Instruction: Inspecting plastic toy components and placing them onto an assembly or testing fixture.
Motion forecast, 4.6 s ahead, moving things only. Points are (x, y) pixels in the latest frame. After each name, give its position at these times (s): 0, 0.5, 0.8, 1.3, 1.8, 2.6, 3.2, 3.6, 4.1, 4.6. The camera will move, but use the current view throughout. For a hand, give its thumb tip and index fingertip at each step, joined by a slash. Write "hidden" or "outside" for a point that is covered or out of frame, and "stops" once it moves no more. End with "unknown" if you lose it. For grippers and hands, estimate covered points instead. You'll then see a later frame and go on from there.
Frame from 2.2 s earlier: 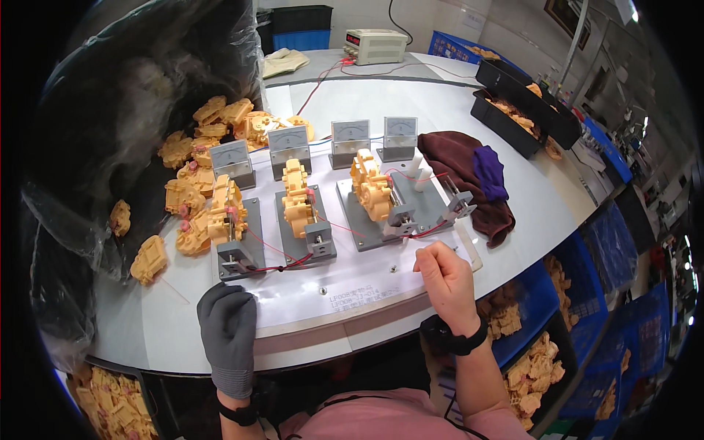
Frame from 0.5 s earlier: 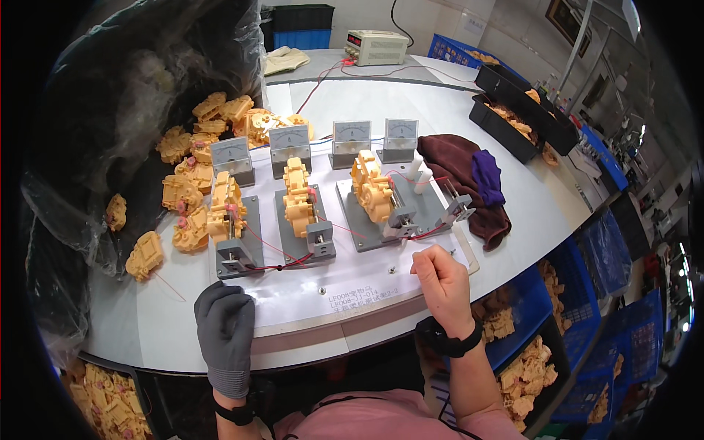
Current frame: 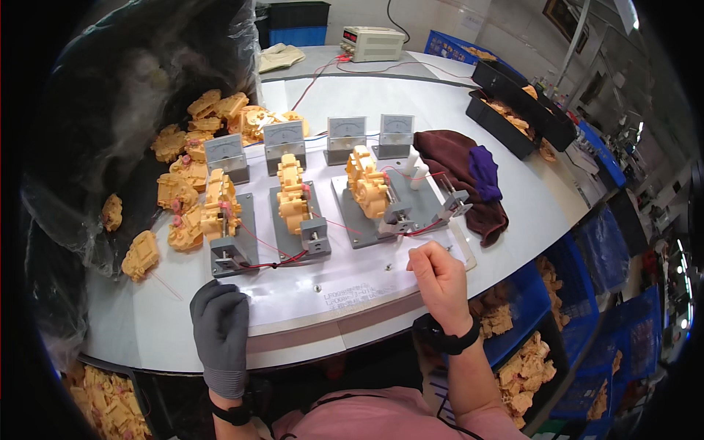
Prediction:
left hand: (241, 311)/(237, 302) (226, 310)/(225, 300) (225, 309)/(221, 300) (228, 308)/(223, 298) (230, 309)/(226, 301) stops
right hand: (408, 253)/(412, 265) (396, 252)/(400, 264) (395, 252)/(399, 263) (396, 251)/(399, 262) (399, 252)/(402, 264) (395, 256)/(402, 261) (398, 256)/(406, 250) unknown

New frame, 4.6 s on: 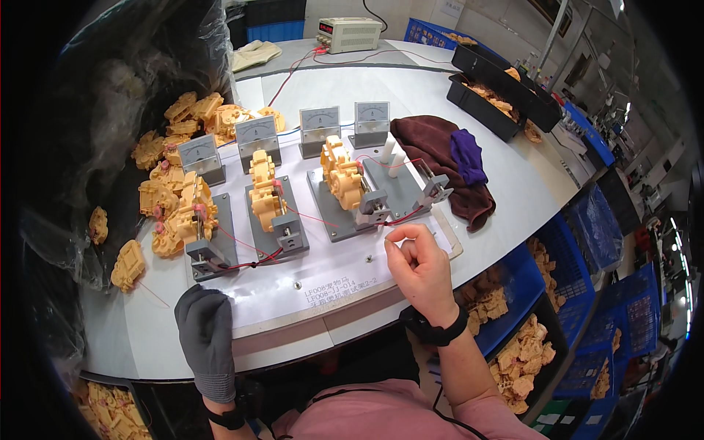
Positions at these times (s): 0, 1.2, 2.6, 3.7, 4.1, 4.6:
left hand: (221, 311)/(218, 302) (184, 243)/(167, 203) (220, 202)/(206, 159) unknown
right hand: (389, 247)/(394, 240) (218, 292)/(213, 246) (225, 301)/(215, 266) (224, 304)/(214, 268) (247, 280)/(236, 248) (329, 270)/(331, 258)

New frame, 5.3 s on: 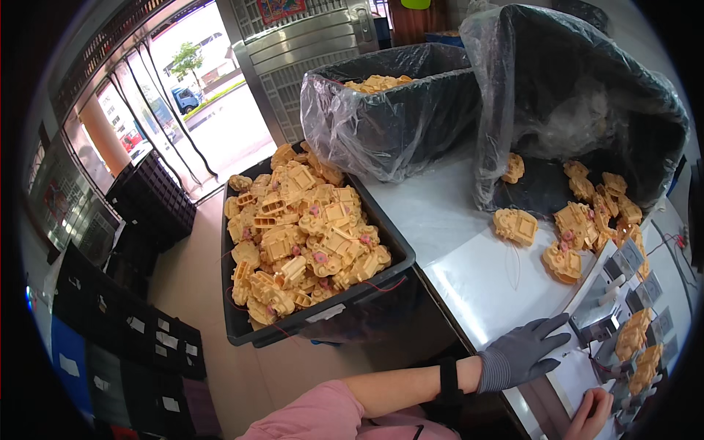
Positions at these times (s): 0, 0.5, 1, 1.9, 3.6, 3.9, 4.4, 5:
left hand: (550, 365)/(564, 335) (549, 365)/(564, 334) (549, 364)/(562, 333) (547, 362)/(561, 332) (526, 336)/(540, 313) (527, 343)/(554, 327) (533, 332)/(552, 316) (525, 341)/(541, 321)
right hand: (590, 394)/(592, 392) (588, 395)/(591, 390) (587, 395)/(592, 390) (586, 394)/(592, 388) (572, 385)/(580, 384) (574, 382)/(579, 385) (575, 381)/(576, 389) (573, 393)/(578, 393)

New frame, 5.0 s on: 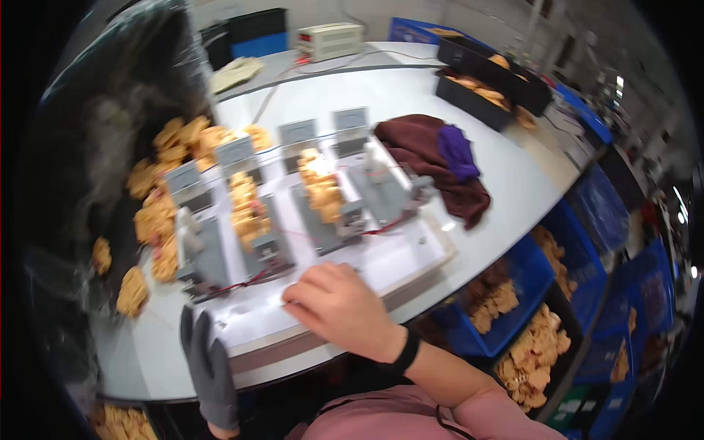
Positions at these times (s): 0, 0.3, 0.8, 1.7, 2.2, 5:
right hand: (290, 308)/(293, 301) (289, 310)/(290, 302) (291, 307)/(292, 303) (290, 303)/(293, 299) (287, 307)/(288, 300) (248, 266)/(253, 270)

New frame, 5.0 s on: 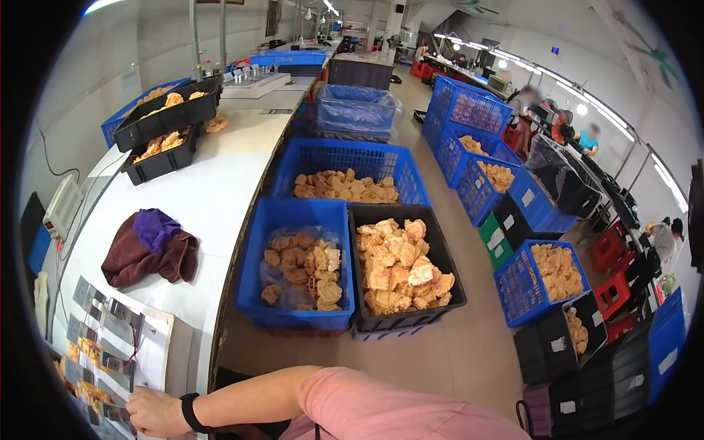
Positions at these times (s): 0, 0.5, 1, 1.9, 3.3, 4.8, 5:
right hand: (142, 424)/(147, 425) (146, 436)/(151, 436) (159, 438)/(155, 432) (163, 434)/(158, 430) (159, 429)/(153, 423) stops

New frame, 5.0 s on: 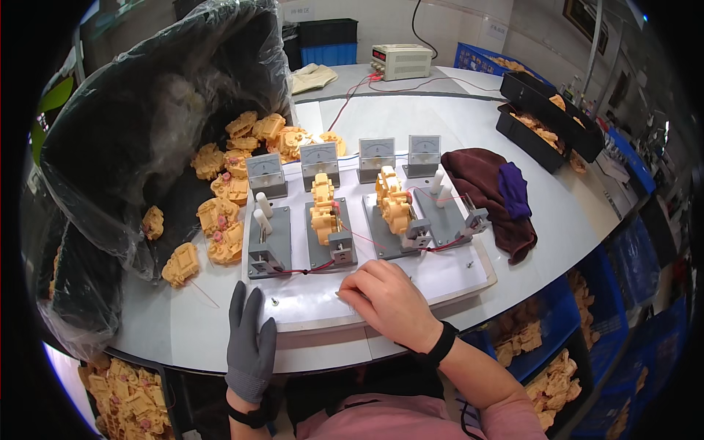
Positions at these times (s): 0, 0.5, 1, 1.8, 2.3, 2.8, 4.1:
left hand: (268, 326)/(256, 294) (269, 324)/(256, 294) (295, 248)/(290, 208) (396, 370)/(441, 344) (372, 381)/(404, 360) (364, 389)/(391, 369) (328, 431)/(348, 414)
right hand: (346, 294)/(352, 290) (345, 292)/(352, 277) (341, 276)/(355, 237) (343, 275)/(354, 237) (352, 277)/(361, 239) (352, 277)/(360, 238) (343, 292)/(342, 286)

